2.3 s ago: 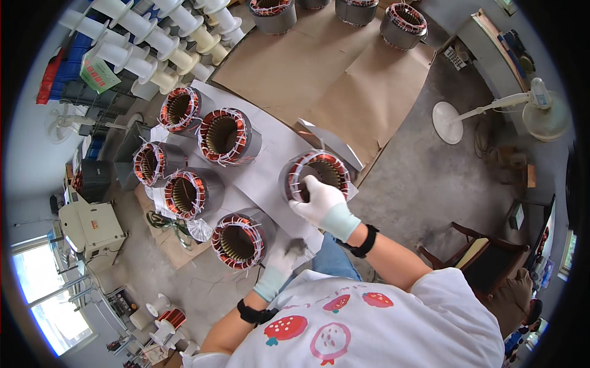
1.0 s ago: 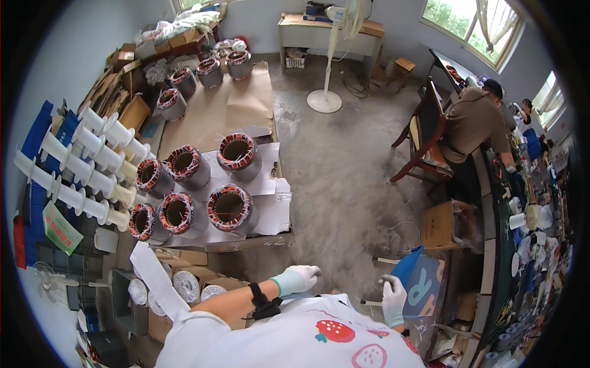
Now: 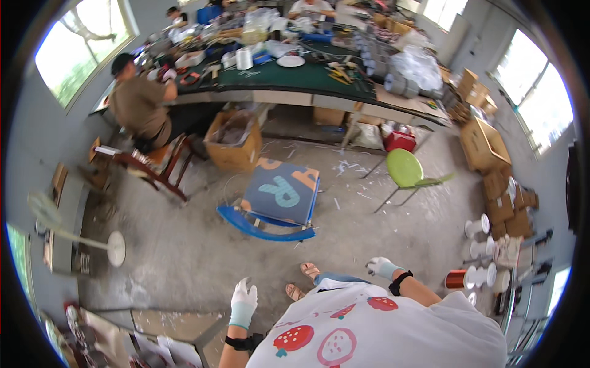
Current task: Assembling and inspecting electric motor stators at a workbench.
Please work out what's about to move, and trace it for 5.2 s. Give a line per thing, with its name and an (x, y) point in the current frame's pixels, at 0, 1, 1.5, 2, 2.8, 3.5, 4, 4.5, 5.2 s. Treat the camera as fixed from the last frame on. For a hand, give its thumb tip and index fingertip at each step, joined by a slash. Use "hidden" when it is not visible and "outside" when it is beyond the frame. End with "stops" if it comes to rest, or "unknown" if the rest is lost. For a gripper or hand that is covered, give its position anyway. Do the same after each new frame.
left hand: (254, 287)/(249, 278) (346, 192)/(342, 188) (418, 163)/(414, 163) (472, 190)/(470, 192) (504, 91)/(507, 92) (444, 184)/(440, 188) (462, 195)/(463, 198) (455, 245)/(453, 249) (406, 126)/(403, 125)
right hand: (369, 266)/(367, 268) (423, 207)/(419, 209) (397, 310)/(398, 311) (503, 232)/(504, 235) unknown

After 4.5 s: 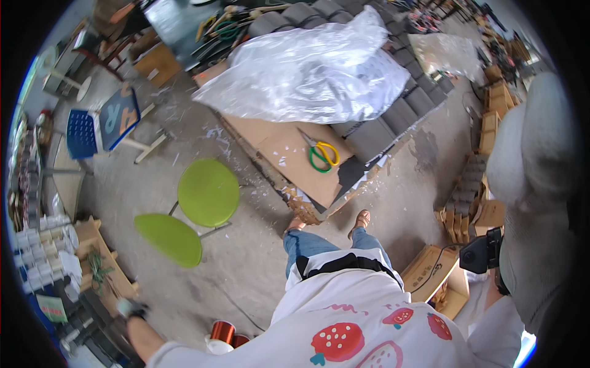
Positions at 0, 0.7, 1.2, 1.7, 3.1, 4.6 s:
left hand: (122, 289)/(117, 287) (252, 143)/(250, 138) (317, 123)/(315, 119) (396, 133)/(393, 131) (465, 72)/(462, 71) (453, 27)/(451, 27)

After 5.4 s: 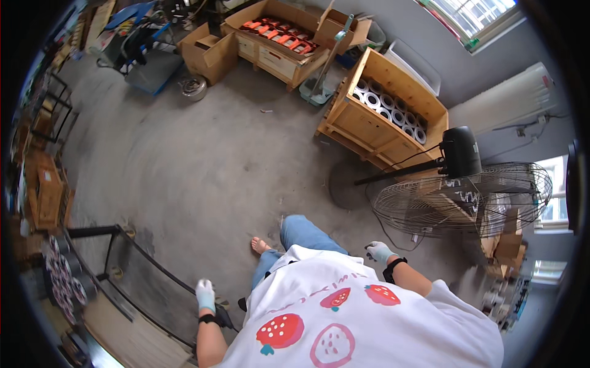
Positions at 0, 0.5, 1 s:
left hand: (209, 281)/(209, 280) (206, 205)/(206, 205) (187, 147)/(188, 152)
right hand: (366, 249)/(363, 249) (321, 175)/(317, 175) (313, 112)/(310, 113)

